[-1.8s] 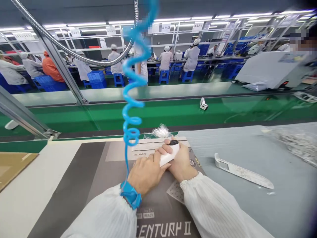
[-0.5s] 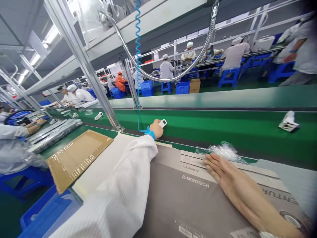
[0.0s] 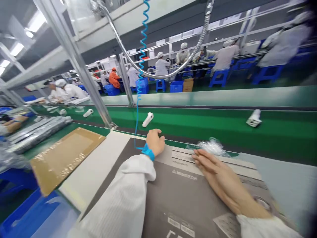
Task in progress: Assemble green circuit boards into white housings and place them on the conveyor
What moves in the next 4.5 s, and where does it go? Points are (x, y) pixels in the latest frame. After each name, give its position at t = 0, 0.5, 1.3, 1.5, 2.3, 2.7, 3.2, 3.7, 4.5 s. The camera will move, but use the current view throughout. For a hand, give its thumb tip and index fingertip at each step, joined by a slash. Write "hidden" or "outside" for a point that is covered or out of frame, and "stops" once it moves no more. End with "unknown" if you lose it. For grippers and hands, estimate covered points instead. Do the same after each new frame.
white housing with green circuit board: (254, 119) (254, 119) (218, 120) (205, 122) (167, 141) (167, 140) (177, 143) (193, 153) (192, 157)
white plastic cover: outside outside outside outside outside outside outside (193, 159) (190, 161)
left hand: (161, 136)/(160, 132) (170, 150)/(173, 151) (170, 150)/(174, 150) (174, 146)/(175, 142) (169, 145)/(171, 148) (171, 143)/(172, 148) (176, 140)/(178, 144) (189, 159)/(191, 153) (199, 163)/(193, 148)
right hand: (197, 155)/(197, 150) (198, 157)/(198, 153) (217, 124)/(217, 125) (215, 120)/(217, 122) (201, 148)/(202, 153) (266, 162)/(267, 164) (290, 182)/(292, 183) (198, 160)/(195, 152) (206, 149)/(193, 150)

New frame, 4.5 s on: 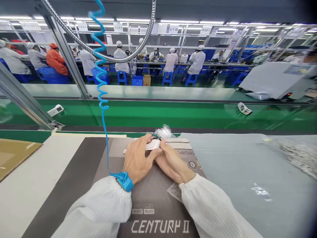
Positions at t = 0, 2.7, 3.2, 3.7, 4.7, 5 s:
white housing with green circuit board: (150, 145) hidden hidden hidden (6, 118) (6, 118)
stack of white plastic covers: hidden hidden hidden hidden (214, 151) (211, 159)

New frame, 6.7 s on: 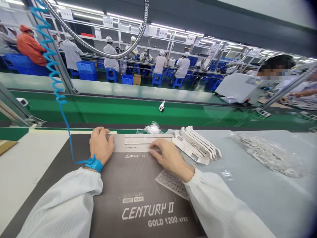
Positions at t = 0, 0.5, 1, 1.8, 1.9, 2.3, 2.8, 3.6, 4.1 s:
white housing with green circuit board: (162, 106) (162, 106) (149, 108) (136, 142) (133, 142) (118, 132) (111, 129) (127, 135) (141, 138)
white plastic cover: (190, 150) (190, 150) (190, 150) (190, 150) (190, 150) hidden hidden (140, 148) (143, 142)
left hand: (111, 135)/(109, 133) (123, 142)/(124, 143) (121, 140)/(123, 140) (133, 145)/(135, 146) (129, 143)/(132, 144) (117, 134)/(120, 137) (120, 129)/(120, 135) (129, 139)/(130, 132) (140, 145)/(142, 140)
right hand: (152, 149)/(151, 149) (152, 123)/(152, 125) (149, 111)/(149, 109) (142, 138)/(143, 139) (140, 139)/(142, 143) (147, 128)/(148, 130) unknown

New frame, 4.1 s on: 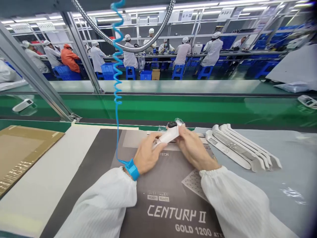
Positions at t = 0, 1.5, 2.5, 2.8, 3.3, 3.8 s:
white housing with green circuit board: (167, 136) (120, 105) (113, 101) stops
left hand: (164, 143)/(166, 138) (120, 112)/(117, 109) (144, 133)/(144, 130) stops
right hand: (180, 124)/(172, 126) (169, 128)/(163, 129) (160, 141)/(161, 132) stops

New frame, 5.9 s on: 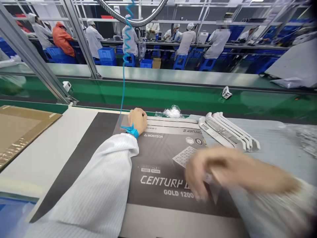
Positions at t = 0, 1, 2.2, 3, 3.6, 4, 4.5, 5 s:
white housing with green circuit board: (227, 93) (227, 93) (184, 76) (160, 120) (160, 113) (155, 112) (161, 117) (166, 112)
left hand: (145, 115)/(146, 116) (150, 117)/(151, 119) (149, 115)/(151, 117) (158, 125)/(159, 123) (161, 120)/(161, 118) (154, 121)/(156, 116) (160, 124)/(162, 121) (164, 124)/(166, 121)
right hand: (202, 170)/(198, 161) (160, 118)/(159, 118) (196, 77)/(195, 76) (166, 120)/(166, 123) (169, 114)/(170, 118) (169, 114)/(168, 121) (169, 118)/(169, 123) (171, 112)/(170, 121)

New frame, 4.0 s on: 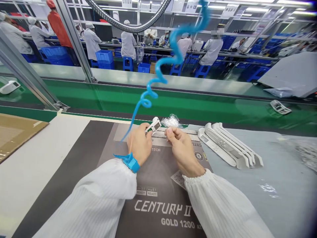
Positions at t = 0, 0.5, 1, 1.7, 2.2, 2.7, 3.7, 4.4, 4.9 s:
white housing with green circuit board: (152, 127) (158, 133) (164, 129) (156, 132) (163, 129) (168, 128) (162, 132) (173, 128) (160, 124)
left hand: (151, 132)/(153, 127) (157, 136)/(159, 132) (161, 137)/(164, 134) (161, 133)/(157, 130) (161, 136)/(162, 134) (159, 135)/(162, 134) (160, 139)/(158, 137) (162, 136)/(162, 132) (151, 132)/(151, 132)
right hand: (167, 126)/(166, 134) (167, 130)/(167, 135) (170, 125)/(168, 133) (168, 126)/(168, 128) (166, 127)/(164, 130) (167, 128)/(169, 136) (168, 130)/(165, 136) (169, 127)/(165, 130) (168, 129)/(172, 139)

